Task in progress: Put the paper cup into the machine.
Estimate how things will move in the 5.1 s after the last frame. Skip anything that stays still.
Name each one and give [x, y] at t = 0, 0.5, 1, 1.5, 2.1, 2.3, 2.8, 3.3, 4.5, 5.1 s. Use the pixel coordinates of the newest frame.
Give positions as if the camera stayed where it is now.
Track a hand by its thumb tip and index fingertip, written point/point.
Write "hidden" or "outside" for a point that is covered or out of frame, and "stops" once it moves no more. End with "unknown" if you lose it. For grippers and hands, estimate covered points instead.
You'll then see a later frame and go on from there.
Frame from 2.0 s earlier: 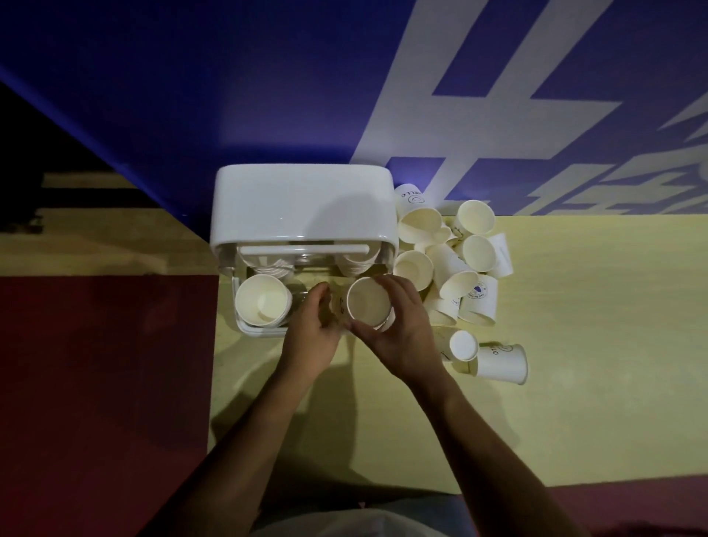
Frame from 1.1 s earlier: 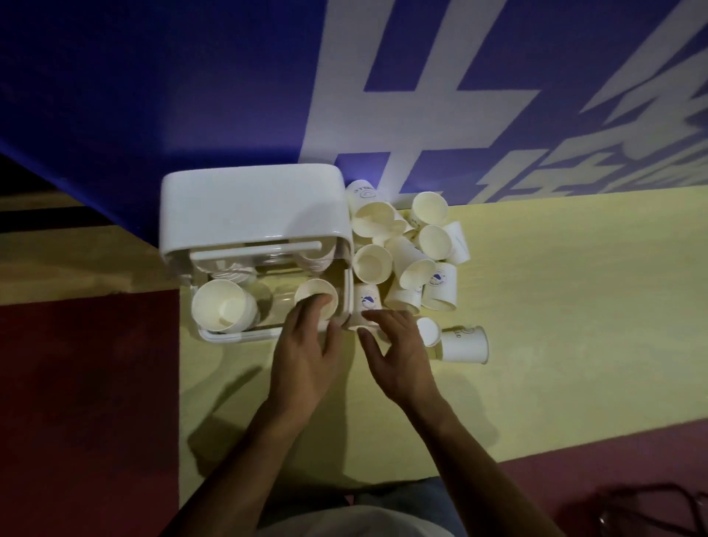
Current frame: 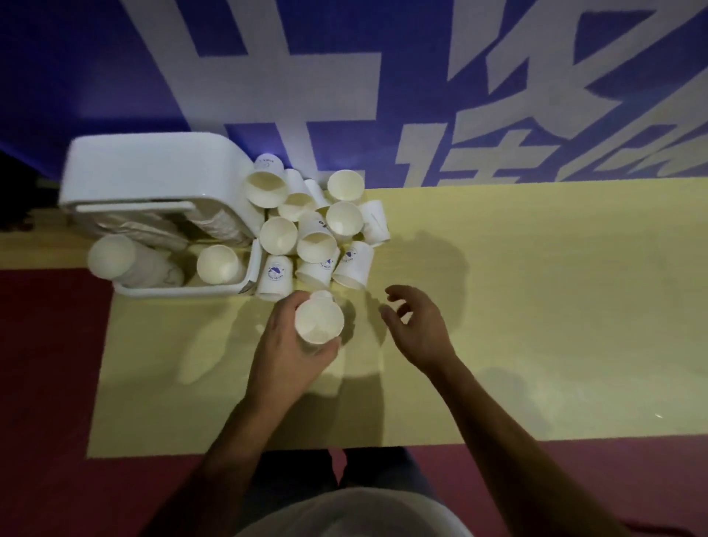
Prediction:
white paper cup: [319, 319] [232, 343] [169, 278] [201, 261] hidden hidden hidden hidden hidden hidden
white paper cup: [318, 306] [314, 307] [262, 283] [243, 264] [204, 252] [207, 260] [220, 263] [220, 264] [220, 264] hidden
white paper cup: [315, 238] [315, 238] [315, 238] [315, 238] [315, 238] [315, 238] [315, 238] [317, 240] [304, 247] [243, 258]
white paper cup: [344, 219] [344, 219] [344, 219] [344, 219] [344, 219] [344, 219] [344, 219] [344, 219] [409, 201] [313, 232]
left hand: [337, 341]/[309, 297] [257, 356]/[215, 323] [194, 296]/[158, 258] [213, 279]/[198, 240] [179, 258]/[185, 240] [185, 249]/[204, 241] [199, 268]/[210, 248] [315, 254]/[292, 223] [326, 248]/[293, 216] [253, 269]/[223, 227]
right hand: [383, 309]/[387, 294] [310, 318]/[326, 290] [250, 295]/[264, 263] [218, 280]/[254, 249] [184, 270]/[211, 236] [181, 281]/[220, 240] [212, 282]/[225, 239] [317, 299]/[314, 293] [395, 212]/[420, 191] [292, 252]/[319, 212]

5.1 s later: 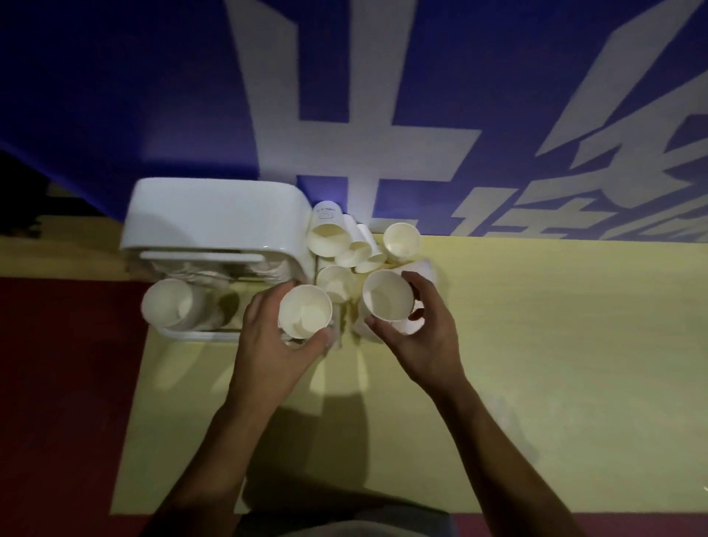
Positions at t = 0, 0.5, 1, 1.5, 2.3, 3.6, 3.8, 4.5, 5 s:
white paper cup: [304, 311] [256, 307] [266, 306] hidden hidden hidden hidden hidden hidden
white paper cup: [388, 296] [319, 309] [301, 309] [269, 307] [270, 310] [270, 310] [270, 310] [270, 310] hidden
white paper cup: [419, 272] [419, 272] [419, 272] [419, 272] [419, 272] [419, 272] [408, 282] [428, 305] [332, 318]
white paper cup: [407, 315] [407, 315] [407, 315] [407, 315] [407, 315] [407, 325] [399, 323] [361, 319] [254, 309]
left hand: [327, 332]/[298, 287] [271, 327]/[251, 285] [283, 328]/[263, 281] [249, 299]/[261, 286] [320, 331]/[317, 308] [424, 343]/[403, 304] [418, 336]/[392, 303] [386, 337]/[359, 294] [270, 326]/[247, 283]
right hand: [370, 317]/[399, 278] [293, 329]/[332, 292] [281, 330]/[311, 293] [245, 328]/[275, 285] [355, 350]/[355, 339] [428, 309]/[432, 258] [424, 305]/[426, 268] [414, 322]/[439, 280] [319, 338]/[353, 297]

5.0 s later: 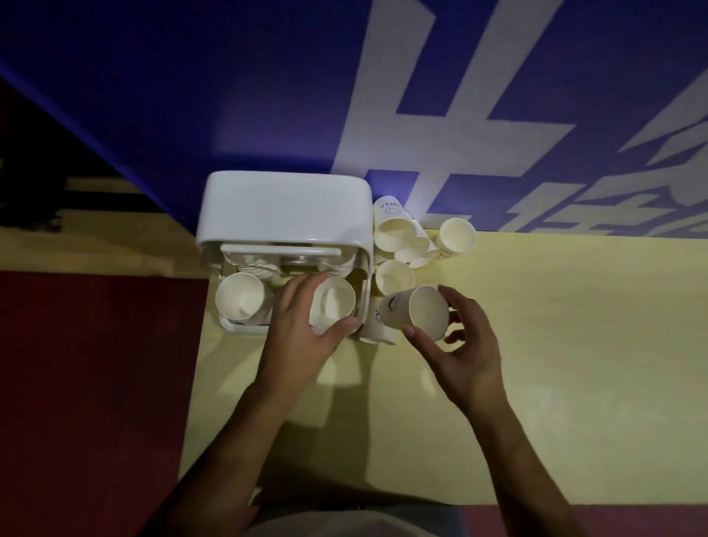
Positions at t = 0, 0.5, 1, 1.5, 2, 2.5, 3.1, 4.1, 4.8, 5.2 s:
white paper cup: [416, 311] [407, 307] [339, 302] [336, 303] [324, 304] [324, 304] [324, 304] hidden hidden hidden
white paper cup: [393, 225] [393, 225] [393, 225] [393, 225] [393, 225] [396, 211] [445, 293] [315, 301] [336, 301] hidden
white paper cup: [456, 237] [456, 237] [456, 237] [456, 237] [456, 237] [456, 237] [459, 235] [381, 297] [387, 300] [340, 289]
left hand: [353, 319]/[328, 277] [352, 324]/[337, 280] [306, 292]/[317, 278] [321, 309]/[324, 287] [422, 288]/[408, 247] [392, 253]/[409, 214] [460, 313]/[439, 264] [336, 322]/[307, 274] [348, 319]/[334, 272] [302, 298]/[302, 281]
right hand: [407, 331]/[437, 291] [392, 327]/[428, 287] [322, 322]/[343, 280] [326, 327]/[335, 277] [408, 334]/[407, 329] [491, 327]/[488, 324] [455, 254]/[467, 221] [363, 320]/[398, 277] [366, 320]/[406, 278] [325, 313]/[353, 273]

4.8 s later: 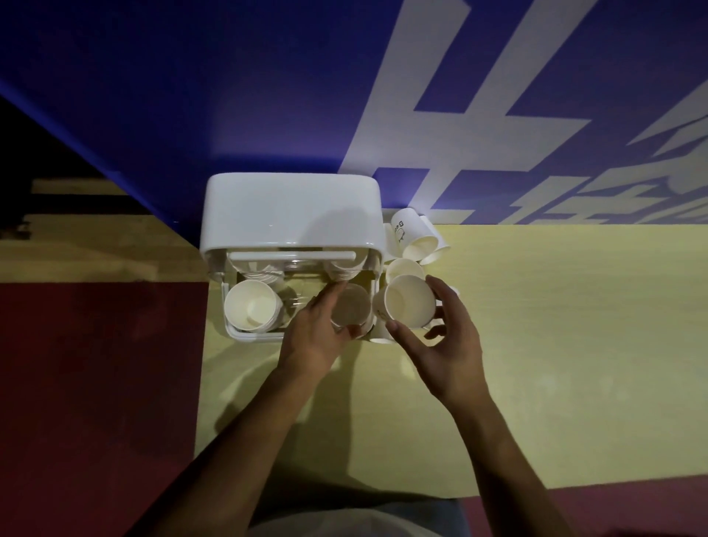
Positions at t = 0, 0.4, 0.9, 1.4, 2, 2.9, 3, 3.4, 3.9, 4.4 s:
white paper cup: [406, 302] [357, 293] [350, 303] [346, 306] [347, 305] [347, 305] [347, 305] [347, 305] hidden hidden
white paper cup: [414, 234] [414, 234] [414, 234] [414, 234] [411, 222] [429, 284] [430, 286] [427, 294] [345, 311] [348, 305]
white paper cup: [436, 241] [436, 241] [436, 241] [436, 241] [436, 241] [442, 237] [435, 237] [493, 245] [438, 300] [416, 301]
left hand: [363, 322]/[345, 275] [316, 303]/[314, 285] [328, 303]/[336, 290] [331, 315]/[327, 294] [469, 262]/[435, 230] [488, 289]/[449, 257] [490, 290]/[452, 257] [491, 305]/[444, 265] [389, 332]/[350, 288] [365, 326]/[336, 283]
right hand: [388, 324]/[424, 279] [345, 319]/[370, 276] [343, 322]/[362, 279] [346, 328]/[356, 278] [493, 366]/[487, 360] [437, 254]/[456, 245] [432, 252]/[450, 248] [479, 261]/[506, 226] [422, 320]/[452, 274] [397, 320]/[439, 278]

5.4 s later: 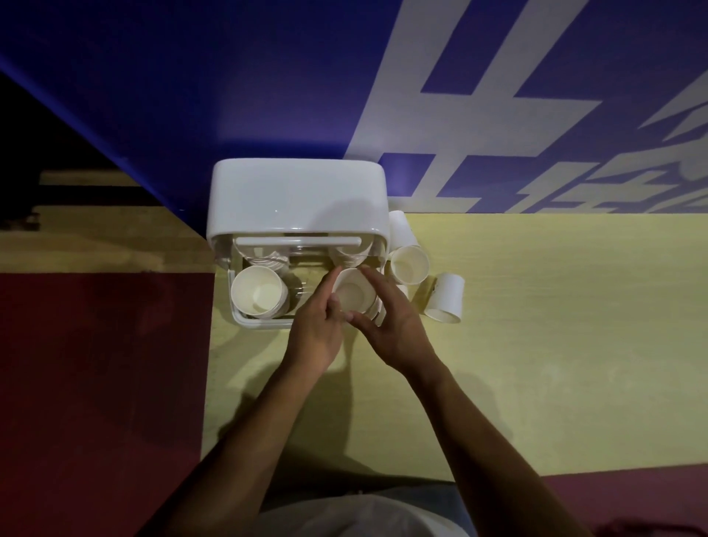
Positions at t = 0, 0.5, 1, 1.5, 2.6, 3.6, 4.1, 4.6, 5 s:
white paper cup: [445, 298] [445, 298] [450, 293] [453, 312] [375, 339] [299, 332] [357, 283] [355, 289] [351, 290]
white paper cup: [408, 265] [408, 265] [408, 265] [408, 265] [460, 287] [352, 291] hidden hidden hidden
left hand: [331, 293]/[340, 263] [345, 303]/[331, 279] [480, 321]/[444, 281] [485, 328]/[455, 297] [406, 357]/[372, 317] [325, 353]/[286, 304] [376, 301]/[349, 252] [371, 305]/[342, 261] [385, 332]/[352, 309]
right hand: [344, 311]/[364, 267] [387, 306]/[392, 280] [534, 345]/[526, 338] [500, 275]/[500, 258] [447, 307]/[469, 263] [335, 312]/[361, 267] [381, 283]/[375, 257] [375, 292]/[366, 267] [430, 276]/[414, 272]

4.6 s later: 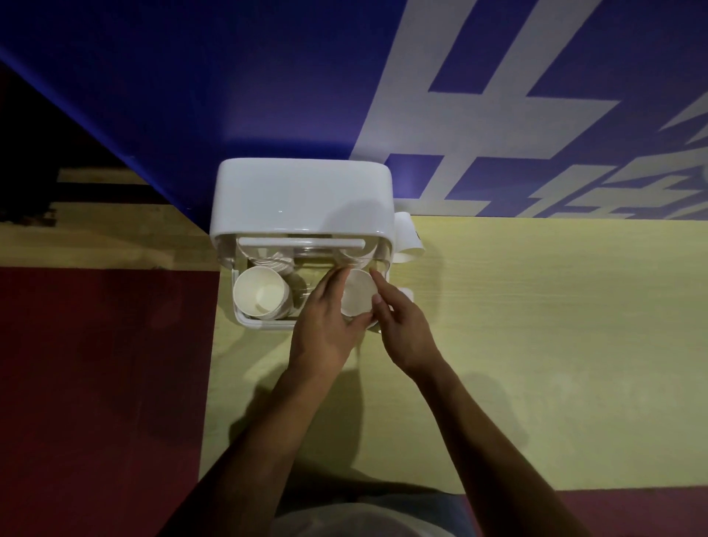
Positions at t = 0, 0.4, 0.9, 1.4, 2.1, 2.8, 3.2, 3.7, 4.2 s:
white paper cup: [405, 296] [405, 296] [396, 311] [433, 369] [360, 341] [274, 351] [268, 341] [317, 310] [358, 286]
white paper cup: [406, 237] [406, 237] [406, 237] [407, 233] [468, 291] [357, 297] [348, 291] [353, 297] hidden
left hand: [373, 309]/[344, 263] [386, 337]/[353, 313] [418, 318]/[381, 331] [430, 357]/[406, 353] [385, 341]/[335, 312] [309, 363]/[263, 326] [302, 351]/[258, 313] [353, 330]/[306, 277] [379, 305]/[351, 258]
right hand: [377, 296]/[369, 270] [434, 281]/[417, 276] [509, 316]/[493, 321] [404, 229]/[414, 253] [467, 300]/[485, 268] [330, 319]/[363, 266] [328, 305]/[353, 264] [377, 291]/[369, 269] [377, 280]/[374, 254]

